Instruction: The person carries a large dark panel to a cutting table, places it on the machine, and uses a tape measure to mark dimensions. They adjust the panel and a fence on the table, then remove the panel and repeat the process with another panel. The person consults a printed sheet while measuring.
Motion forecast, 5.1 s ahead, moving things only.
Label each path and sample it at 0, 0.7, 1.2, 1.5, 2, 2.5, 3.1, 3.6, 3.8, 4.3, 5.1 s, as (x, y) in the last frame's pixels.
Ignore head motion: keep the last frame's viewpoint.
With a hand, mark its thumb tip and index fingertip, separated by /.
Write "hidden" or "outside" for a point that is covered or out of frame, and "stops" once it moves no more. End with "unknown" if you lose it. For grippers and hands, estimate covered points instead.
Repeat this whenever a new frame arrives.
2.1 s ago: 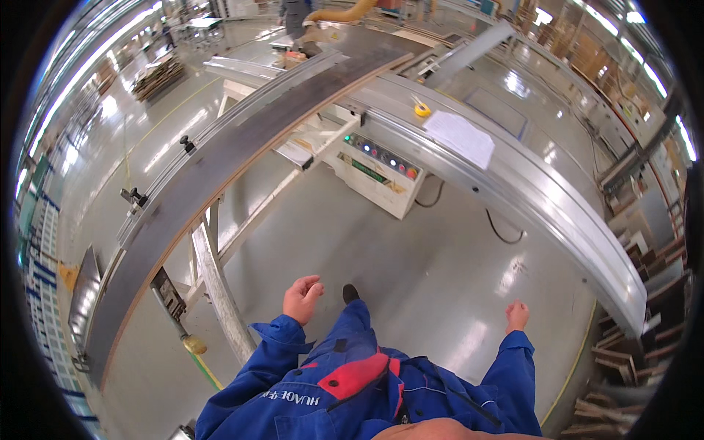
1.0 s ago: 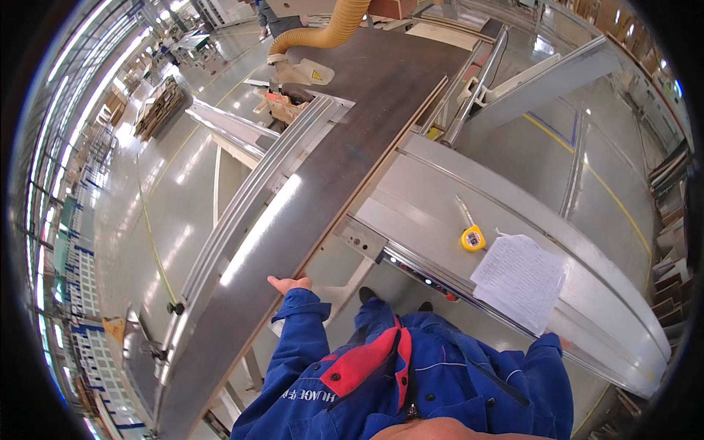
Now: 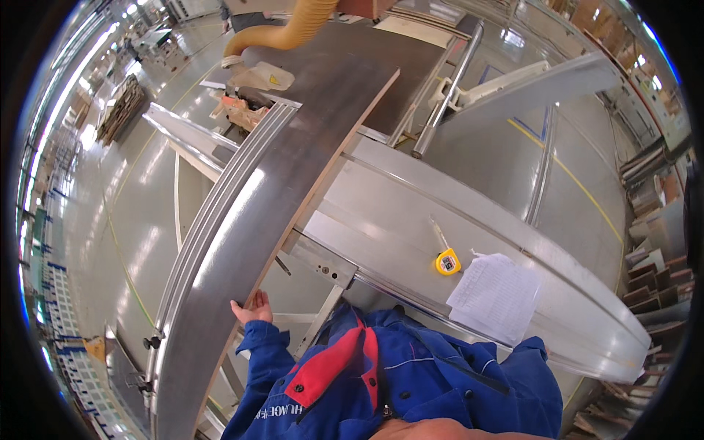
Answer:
long dark wood panel: (251, 236) (295, 239) (262, 241) (266, 245) (238, 277) (233, 294) (262, 255) (260, 251) (256, 251) (253, 252) (251, 250)
left hand: (230, 302)/(245, 293) (250, 352)/(246, 359) (250, 365)/(247, 369) (250, 366)/(249, 371) (250, 354)/(252, 359) (243, 335)/(249, 345) (244, 337)/(246, 348) (239, 339)/(247, 350) (240, 339)/(245, 350) stops
right hand: (550, 340)/(541, 352) (426, 89)/(438, 82) (397, 65)/(408, 61) (396, 61)/(407, 65) (359, 94)/(360, 81) (278, 251)/(269, 228) (283, 256)/(266, 234) stops

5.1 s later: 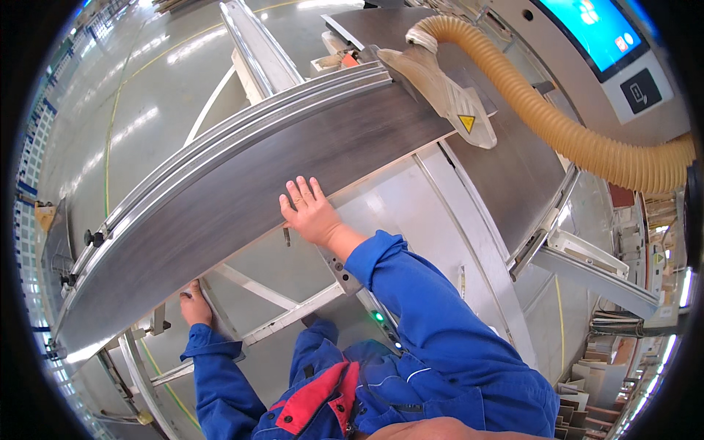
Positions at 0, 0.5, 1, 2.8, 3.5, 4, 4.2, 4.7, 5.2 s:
long dark wood panel: (244, 192) (243, 189) (233, 183) (166, 224) stops
yellow tape measure: hidden (456, 318) (456, 318) (213, 352) (136, 427) (78, 346) (74, 350) (72, 347) (73, 343)
sliding saw table with aluminium fence: (341, 269) (333, 268) (333, 260) (320, 277) (320, 277) (121, 331) (121, 331) (118, 333) (144, 332)
left hand: (192, 280)/(186, 293) (198, 273)/(191, 286) (195, 271)/(190, 284) (219, 323)/(228, 318) unknown
right hand: (286, 225)/(283, 197) (292, 218)/(288, 192) (285, 216)/(282, 190) (233, 320)/(230, 318) (278, 273)/(287, 274) (90, 312)/(93, 312) (85, 315)/(88, 314) (81, 312)/(83, 308) (84, 308)/(89, 304)

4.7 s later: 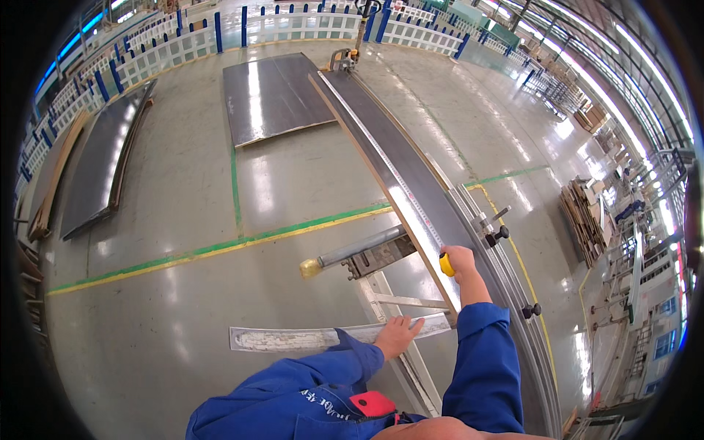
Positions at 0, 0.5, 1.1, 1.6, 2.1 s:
yellow tape measure: (447, 264) (454, 279) (515, 422) outside outside
sliding saw table with aluminium fence: (431, 324) (444, 371) outside outside (411, 431)
left hand: (406, 334)/(423, 318) (403, 334)/(416, 317) (367, 330)/(376, 307) (383, 379)/(377, 356) (387, 380)/(381, 362)
right hand: (441, 248)/(442, 252) (447, 261)/(447, 266) (509, 416)/(507, 416) outside outside

